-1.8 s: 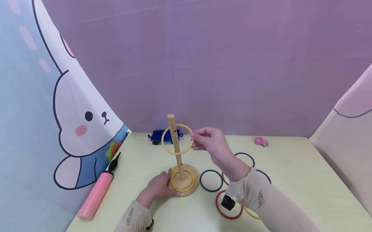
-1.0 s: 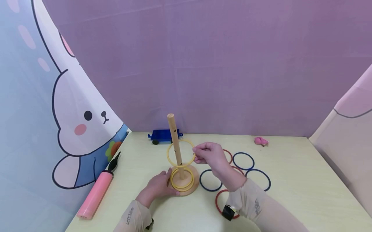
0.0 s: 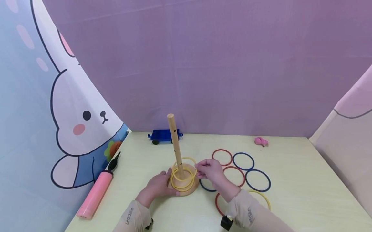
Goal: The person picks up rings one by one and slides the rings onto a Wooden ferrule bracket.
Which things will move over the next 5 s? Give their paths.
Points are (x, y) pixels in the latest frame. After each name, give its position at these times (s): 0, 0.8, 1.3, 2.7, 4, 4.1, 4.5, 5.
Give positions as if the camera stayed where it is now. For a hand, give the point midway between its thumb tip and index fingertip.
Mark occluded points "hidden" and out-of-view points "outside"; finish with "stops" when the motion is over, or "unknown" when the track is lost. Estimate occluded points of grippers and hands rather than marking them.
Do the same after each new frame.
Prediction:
yellow plastic ring: (185, 169) (184, 179) stops
yellow plastic ring: (256, 204) (256, 204) (256, 204) (256, 204) (259, 208) (259, 208) (258, 201) (249, 191)
right hand: (195, 167) (194, 173) (199, 172) (254, 190) (269, 205) (269, 205) (269, 198) (260, 188)

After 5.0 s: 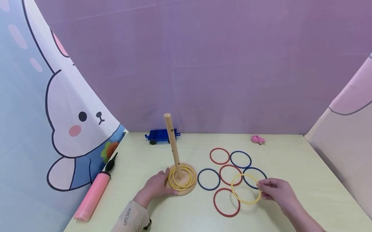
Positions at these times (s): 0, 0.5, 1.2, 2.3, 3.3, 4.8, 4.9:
yellow plastic ring: (246, 189) (237, 183) (224, 175) (200, 164) (179, 140) (176, 124) (176, 125)
right hand: (257, 186) (247, 178) (235, 170) (211, 158) (192, 134) (189, 122) (188, 123)

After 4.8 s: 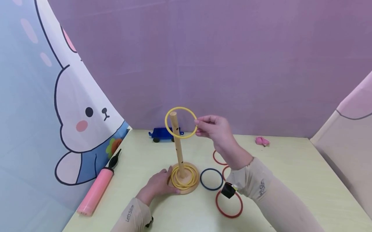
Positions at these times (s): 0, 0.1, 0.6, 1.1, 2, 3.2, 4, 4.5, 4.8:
yellow plastic ring: (181, 122) (181, 123) (177, 127) (180, 137) (184, 165) (184, 175) stops
right hand: (194, 121) (194, 122) (190, 124) (192, 134) (194, 163) (202, 170) (225, 181) (237, 191) (238, 195)

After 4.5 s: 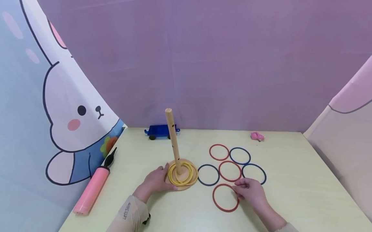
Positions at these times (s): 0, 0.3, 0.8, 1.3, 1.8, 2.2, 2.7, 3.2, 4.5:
red plastic ring: (226, 198) (226, 198) (226, 198) (225, 197) (223, 185) (220, 175) (210, 167) (202, 160) (176, 141)
right hand: (233, 187) (234, 191) (235, 193) (233, 193) (231, 180) (229, 170) (221, 162) (212, 155) (190, 136)

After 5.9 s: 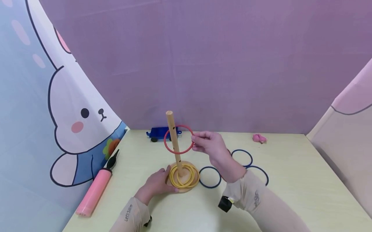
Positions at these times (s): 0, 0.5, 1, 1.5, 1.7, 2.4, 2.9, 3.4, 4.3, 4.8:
red plastic ring: (179, 139) (180, 158) (182, 171) (184, 175) stops
blue plastic ring: (210, 177) (210, 177) (210, 177) (210, 177) (210, 177) (210, 177) (210, 181) (209, 185) (210, 188) (203, 179)
right hand: (191, 138) (191, 156) (191, 168) (195, 171) (201, 169) (215, 169) (216, 172) (215, 177) (217, 181) (213, 176)

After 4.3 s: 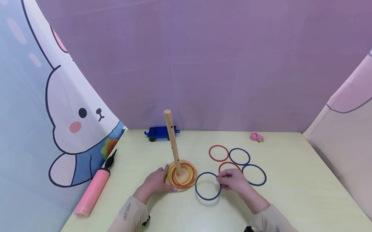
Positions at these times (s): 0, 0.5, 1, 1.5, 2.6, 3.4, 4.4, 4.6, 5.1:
blue plastic ring: (208, 186) (201, 178) (192, 167) (184, 156) (171, 124) (174, 122) (181, 156) (182, 162) (182, 171)
right hand: (216, 179) (211, 174) (204, 165) (196, 153) (186, 122) (187, 123) (191, 155) (191, 162) (190, 170)

